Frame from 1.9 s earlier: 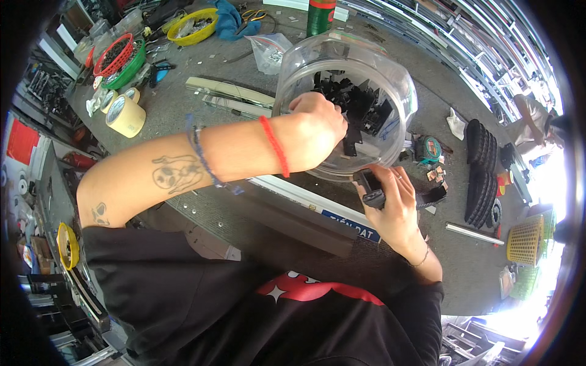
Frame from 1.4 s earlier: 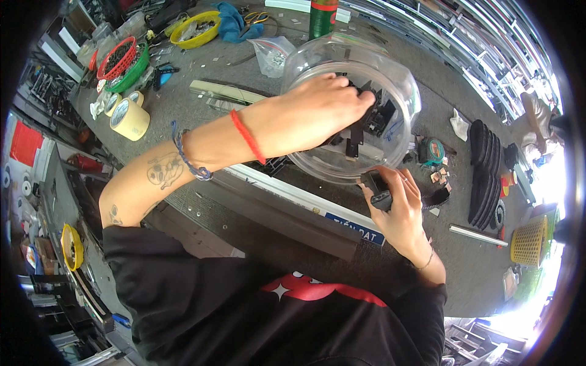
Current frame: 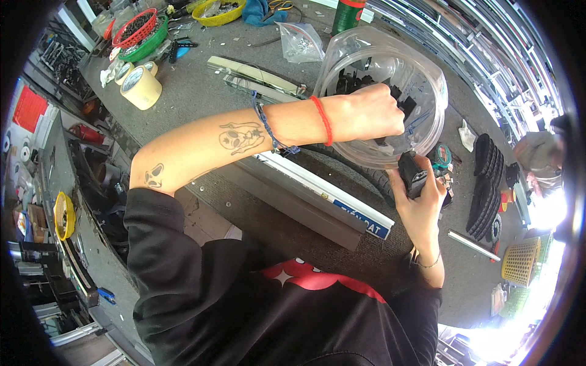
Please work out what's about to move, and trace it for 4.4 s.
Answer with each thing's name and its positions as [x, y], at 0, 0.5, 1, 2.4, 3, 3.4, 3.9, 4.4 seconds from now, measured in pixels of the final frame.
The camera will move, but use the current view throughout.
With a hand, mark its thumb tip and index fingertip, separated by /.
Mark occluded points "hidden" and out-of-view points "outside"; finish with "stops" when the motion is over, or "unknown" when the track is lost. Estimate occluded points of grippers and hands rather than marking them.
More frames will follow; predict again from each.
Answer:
clear plastic jar with green label: [383, 96] [383, 93] [378, 93] [358, 88] [377, 92] [382, 97] [373, 100] [372, 99]
black plastic link chain: [413, 176] [449, 199] [447, 202] [433, 204] [451, 199] stops
small black plastic bracket: hidden hidden [381, 123] [373, 121] [403, 129] hidden hidden hidden
left hand: [378, 126]/[380, 123] [376, 126]/[373, 119] [368, 118]/[365, 107] [363, 118]/[375, 105] [393, 126]/[416, 99] [371, 105]/[396, 94] [363, 140]/[360, 122] [384, 97]/[380, 97]
right hand: [389, 172]/[406, 154] [388, 167]/[408, 146] [383, 168]/[402, 147] [370, 189]/[388, 154] [390, 169]/[405, 150] [387, 173]/[405, 153] [379, 183]/[394, 162] [380, 177]/[395, 158]

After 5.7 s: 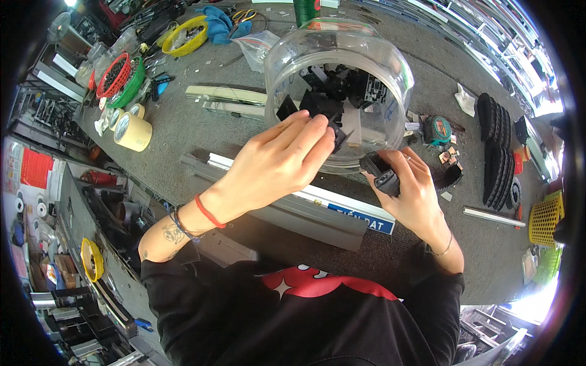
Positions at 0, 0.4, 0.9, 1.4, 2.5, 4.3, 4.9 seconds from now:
clear plastic jar with green label: [339, 93] [350, 89] [367, 50] [373, 18] [367, 27] stops
black plastic link chain: [445, 180] [446, 178] [421, 109] [432, 59] [492, 214] [514, 276] [546, 173]
left hand: [304, 151]/[323, 133] [315, 159]/[318, 146] [273, 171]/[273, 159] [244, 152]/[241, 143] [250, 162]/[255, 153] stops
right hand: [370, 178]/[379, 154] [376, 171]/[389, 147] [397, 111]/[414, 93] outside [558, 174]/[528, 130] unknown

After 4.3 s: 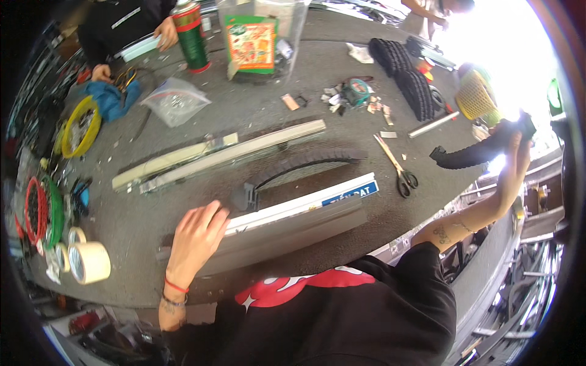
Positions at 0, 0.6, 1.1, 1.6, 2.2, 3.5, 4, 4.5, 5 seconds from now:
black plastic link chain: [483, 150] [459, 70] [401, 88] [380, 96] [388, 95] stops
black plastic link chain: [307, 159] [307, 159] [307, 159] [307, 159] [307, 159] [283, 156] [304, 131] [299, 148] [302, 146]
black plastic end connector block: [244, 197] [244, 197] [244, 197] [244, 197] [241, 186] [230, 204] [232, 203] [220, 205] [172, 143]
left hand: [225, 223]/[223, 213] [220, 221]/[220, 209] [218, 218]/[216, 204] [232, 219]/[224, 185] [238, 201]/[236, 172] [230, 216]/[225, 192] [226, 220]/[222, 186] [220, 218]/[218, 186] [178, 164]/[172, 116]
right hand: [518, 128]/[507, 119] [485, 52]/[481, 52] [409, 75]/[412, 82] [385, 71]/[394, 66] [306, 162]/[292, 135] [344, 171]/[340, 154] [379, 131]/[384, 121] [384, 146]/[375, 124] [255, 196]/[237, 185]

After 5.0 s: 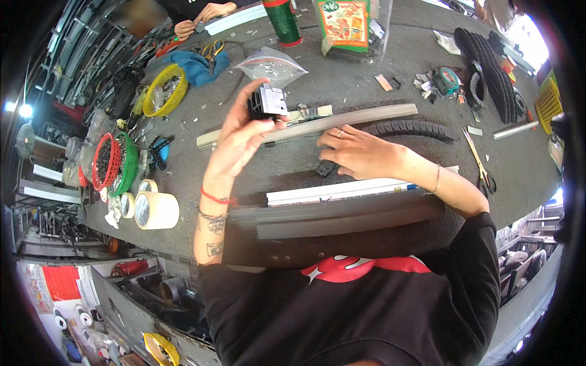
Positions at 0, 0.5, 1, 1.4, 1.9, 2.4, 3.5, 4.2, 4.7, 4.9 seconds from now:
black plastic link chain: [394, 127] [426, 110] [429, 119] [346, 126] [371, 129] [374, 131] [419, 138] [418, 142] [415, 144] [414, 144]
black plastic end connector block: [268, 102] [292, 125] [285, 122] [292, 120] [310, 138] [301, 138] [300, 140] stops
left hand: [272, 125]/[268, 81] [308, 140]/[290, 110] [262, 103]/[290, 105] [300, 132]/[287, 99] [325, 160]/[296, 113] [313, 161]/[283, 113] [327, 162]/[297, 114] [336, 168]/[299, 117] [331, 172]/[301, 120] [332, 171]/[299, 117]
right hand: [342, 170]/[326, 156] [364, 122]/[341, 87] [359, 138]/[347, 108] [346, 145]/[339, 103] [354, 167]/[361, 105] [354, 167]/[362, 104] [329, 186]/[332, 116] [329, 188]/[328, 128] [324, 187]/[325, 129] [327, 192]/[325, 133]

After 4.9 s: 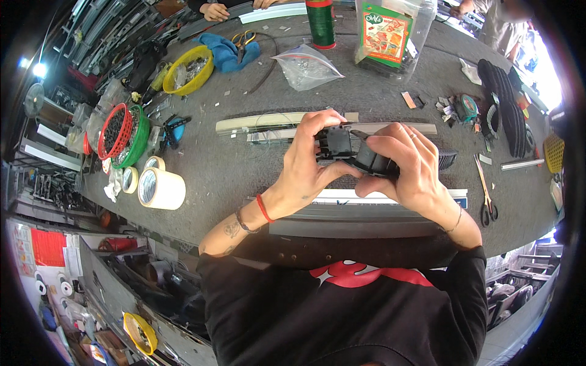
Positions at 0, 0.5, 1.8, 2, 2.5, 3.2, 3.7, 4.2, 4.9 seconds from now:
black plastic link chain: [441, 160] [444, 161] [443, 165] [444, 166] [444, 156] [445, 162] [438, 164] [439, 164] [433, 179]
black plastic end connector block: [337, 143] [337, 153] [331, 170] [335, 177] [342, 192] [348, 208] [342, 207] [348, 207] [342, 200]
left hand: [357, 174]/[337, 117] [353, 180]/[338, 131] [318, 157]/[333, 145] [323, 170]/[333, 155] [351, 211]/[340, 172] [349, 210]/[362, 186] [340, 209]/[350, 203] [351, 257]/[346, 204] [316, 224]/[334, 200]
right hand: [353, 194]/[366, 136] [354, 193]/[362, 132] [349, 208]/[363, 123] [354, 207]/[367, 130] [365, 187]/[380, 171] [363, 215]/[384, 196] [364, 234]/[377, 195] [363, 226]/[378, 196] [361, 219]/[359, 198]

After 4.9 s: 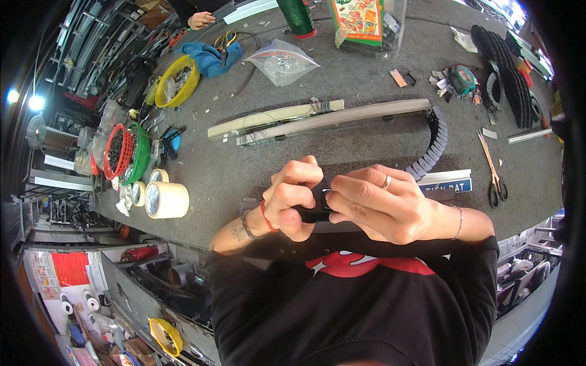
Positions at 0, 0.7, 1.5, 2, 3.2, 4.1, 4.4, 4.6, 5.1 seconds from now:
black plastic link chain: [419, 168] [422, 169] [421, 182] [422, 184] [425, 169] stops
black plastic end connector block: [316, 201] [327, 161] [309, 159] [316, 160] [322, 159] [328, 161] [329, 160] [330, 156] [333, 163]
left hand: [287, 228]/[310, 201] [295, 152]/[306, 119] [312, 177]/[317, 133] [318, 181]/[324, 142] [318, 176]/[327, 136] [326, 175]/[329, 130] [326, 176]/[330, 133] [326, 175]/[331, 132] [330, 177]/[338, 137]
right hand: [344, 216]/[336, 196] [336, 218]/[355, 190] [343, 188]/[346, 167] [350, 177]/[354, 167] [333, 169]/[339, 155] [340, 171]/[334, 149] [340, 168]/[333, 148] [342, 169]/[333, 150] [345, 173]/[338, 153]

